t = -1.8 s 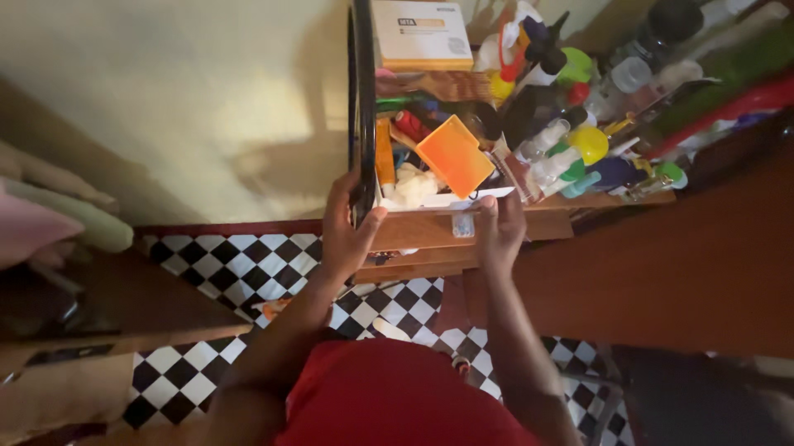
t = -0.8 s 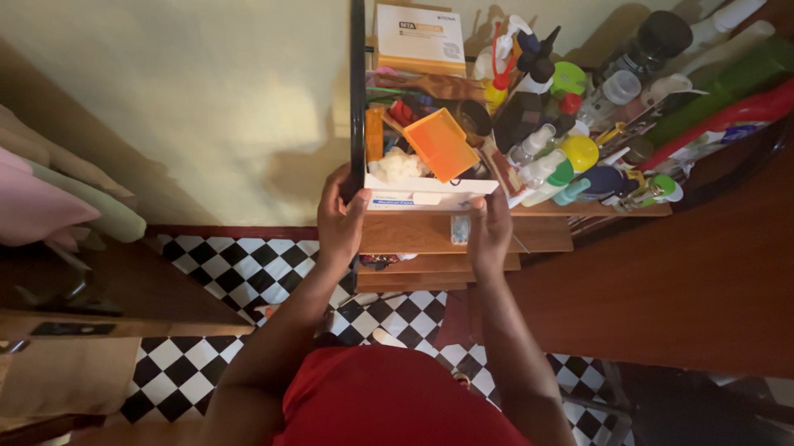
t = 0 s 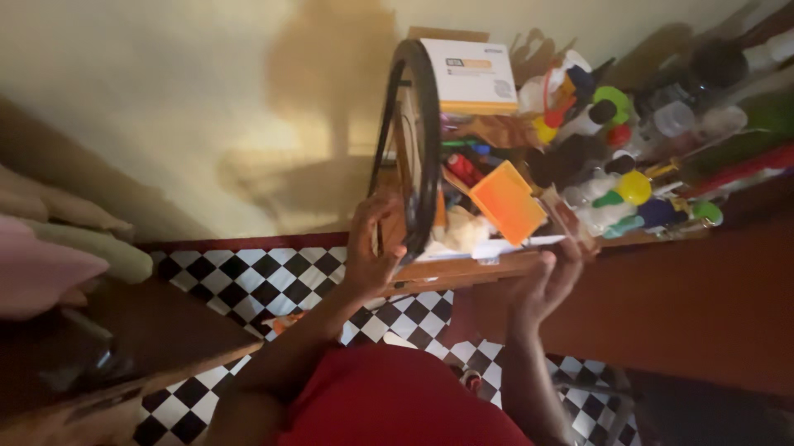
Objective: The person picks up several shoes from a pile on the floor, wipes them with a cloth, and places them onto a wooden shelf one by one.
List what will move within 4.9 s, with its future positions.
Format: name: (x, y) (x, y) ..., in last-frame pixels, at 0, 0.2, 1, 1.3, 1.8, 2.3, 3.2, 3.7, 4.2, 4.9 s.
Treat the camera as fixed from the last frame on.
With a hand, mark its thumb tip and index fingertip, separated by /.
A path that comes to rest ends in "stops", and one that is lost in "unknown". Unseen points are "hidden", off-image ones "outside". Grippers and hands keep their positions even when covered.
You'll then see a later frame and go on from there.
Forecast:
white and orange MTA box: (471, 77) (471, 77) (471, 77) (471, 77) (440, 72) (457, 81) stops
small clear plastic case with blue label: (488, 259) (488, 259) (488, 259) (488, 259) (488, 259) (488, 259) (488, 259) (488, 259) (485, 270) (641, 210)
left hand: (408, 244)/(391, 202) (382, 212)/(376, 178) (386, 158)/(379, 117) (379, 98)/(371, 57) (407, 87)/(411, 55) (368, 122)/(367, 93) (346, 246)/(355, 241) (359, 320)/(365, 319) (354, 342)/(363, 337) (412, 330)/(416, 330)
right hand: (552, 256)/(560, 238) (554, 268)/(561, 262) (536, 106)/(546, 99) (482, 82)/(508, 48) (458, 77)/(476, 39) (521, 134)/(543, 92) (452, 352)/(441, 320) (486, 282)/(511, 263) (480, 282)/(492, 264) (622, 221)/(657, 188)

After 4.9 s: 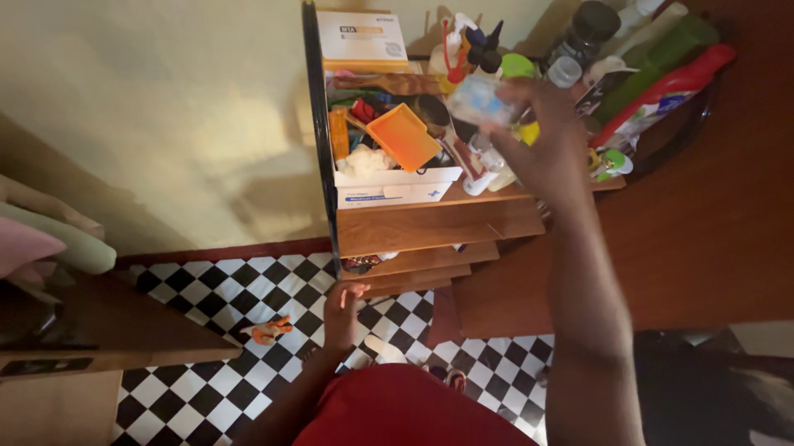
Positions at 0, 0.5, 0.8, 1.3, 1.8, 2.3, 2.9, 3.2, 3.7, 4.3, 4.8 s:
small clear plastic case with blue label: (481, 103) (488, 37) (466, 34) (415, 31) (410, 34) (407, 34) (393, 12) hidden hidden hidden hidden
left hand: (354, 289)/(360, 291) (298, 290)/(308, 287) (254, 248)/(262, 243) (238, 124)/(247, 128) (246, 96)/(256, 102) (239, 102)/(247, 106) (249, 140)/(258, 137) (271, 187)/(282, 185) (243, 339)/(246, 331) (170, 442)/(172, 431) outside
right hand: (487, 130)/(504, 90) (498, 76)/(525, 39) (472, 71)/(494, 13) (420, 63)/(436, 31) (431, 70)/(434, 58) (429, 60)/(430, 57) (443, 171)/(437, 152) (388, 276)/(380, 264) (340, 343)/(330, 345) (238, 418)/(221, 419) outside

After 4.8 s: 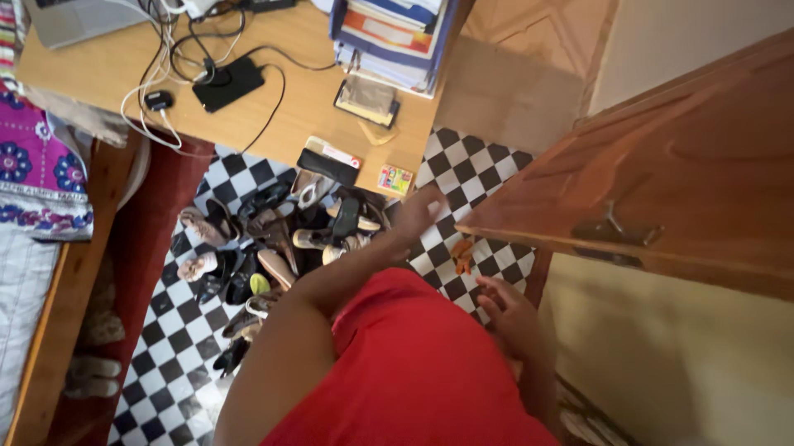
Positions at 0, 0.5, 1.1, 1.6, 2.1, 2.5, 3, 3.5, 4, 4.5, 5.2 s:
slim white and red carton: (341, 156) (341, 156) (354, 140) hidden hidden hidden hidden outside outside outside outside
small colourful yellow packet: (396, 180) (396, 180) (396, 180) (396, 180) (402, 186) (435, 197) (545, 332) outside outside outside outside
flat cream-coloured stick: (315, 144) (315, 144) (357, 150) hidden hidden hidden hidden hidden hidden hidden outside
left hand: (442, 204)/(443, 200) (349, 152)/(354, 150) (353, 152)/(352, 137) (364, 126)/(367, 125) (390, 185)/(394, 165) (423, 194)/(427, 187) (521, 321)/(554, 314) outside outside outside outside
right hand: (481, 300)/(480, 279) (469, 276)/(465, 256) (467, 271)/(464, 254) (464, 273)/(461, 257) (458, 273)/(455, 258) (467, 274)/(466, 260) (546, 336)/(542, 317) outside outside outside outside

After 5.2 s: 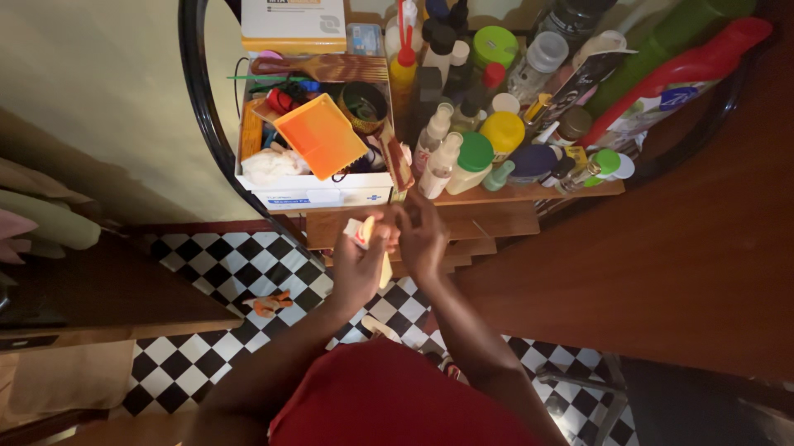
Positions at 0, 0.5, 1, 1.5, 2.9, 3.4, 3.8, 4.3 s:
slim white and red carton: (355, 232) (352, 244) (327, 255) (265, 186) (246, 218) (331, 263) (365, 243) (362, 11)
flat cream-coloured stick: (377, 251) (390, 269) (407, 272) (368, 205) (298, 167) stops
left hand: (387, 232)/(383, 215) (387, 246)/(378, 235) (353, 245)/(345, 242) (263, 185)/(257, 162) (262, 197)/(239, 170) (301, 246)/(334, 224) (353, 260)/(366, 213) (336, 260)/(331, 222)
right hand: (400, 209)/(411, 194) (410, 293)/(403, 293) (457, 298)/(454, 285) (403, 228)/(405, 226) (353, 189)/(344, 162) (356, 304)/(355, 270) (402, 258)/(407, 238) (380, 32)/(392, 15)

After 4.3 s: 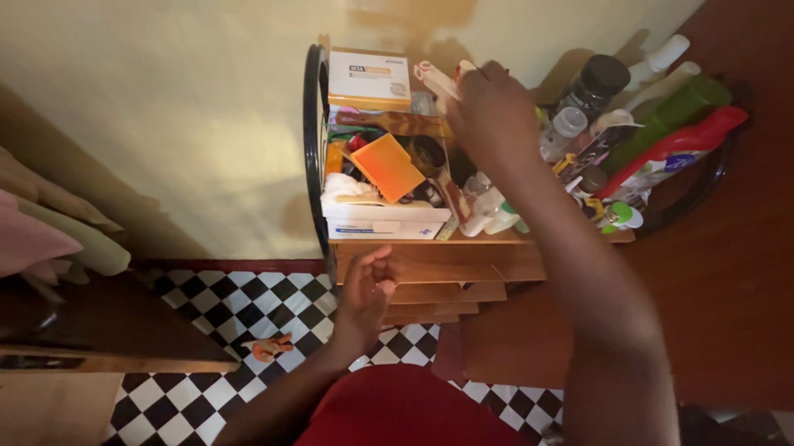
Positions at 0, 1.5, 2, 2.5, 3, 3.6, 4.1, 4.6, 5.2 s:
left hand: (393, 285)/(389, 251) (79, 402)/(78, 388) outside outside outside outside outside outside outside
right hand: (451, 99)/(461, 88) (161, 377)/(168, 371) outside outside outside outside outside outside outside

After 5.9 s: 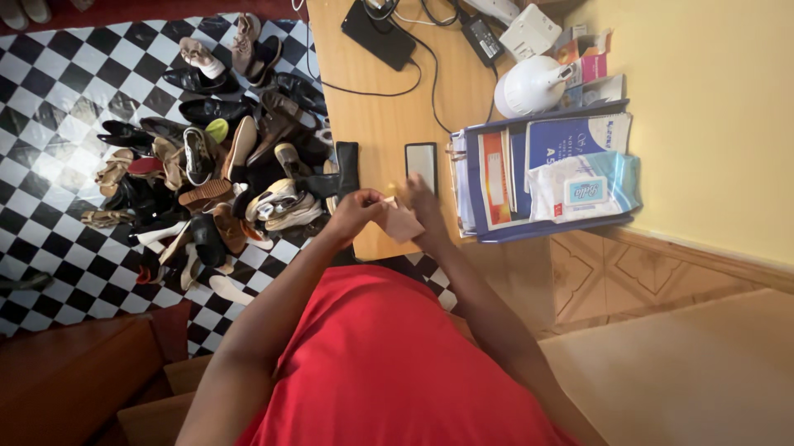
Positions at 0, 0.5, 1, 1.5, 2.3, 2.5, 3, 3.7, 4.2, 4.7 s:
grey-beige cloth: (401, 222) (359, 224) (245, 265) (208, 276) (216, 270) (222, 268) (217, 242) (191, 254) (213, 243) (282, 192)
small yellow cloth: (393, 193) hidden hidden hidden hidden hidden (243, 229) (214, 239) (235, 225) (289, 181)
wooden desk drawer with black handle: hidden hidden (330, 182) (330, 182) (330, 182) (330, 182) (330, 182) (317, 187) (308, 188) (308, 188)
left hand: (385, 205)/(385, 204) (351, 219)/(350, 215) (254, 250)/(256, 243) (232, 252)/(230, 245) (242, 249)/(242, 234) (256, 244)/(253, 234) (235, 236)/(232, 234) (203, 254)/(199, 255) (220, 242)/(215, 242) (288, 187)/(282, 187)
right hand: (400, 216)/(412, 183) (382, 217)/(375, 207) (298, 236)/(287, 229) (265, 245)/(255, 243) (268, 253)/(263, 226) (267, 246)/(255, 223) (306, 196)/(313, 189) (311, 182)/(309, 185) (273, 203)/(272, 200) (296, 249)/(292, 246)

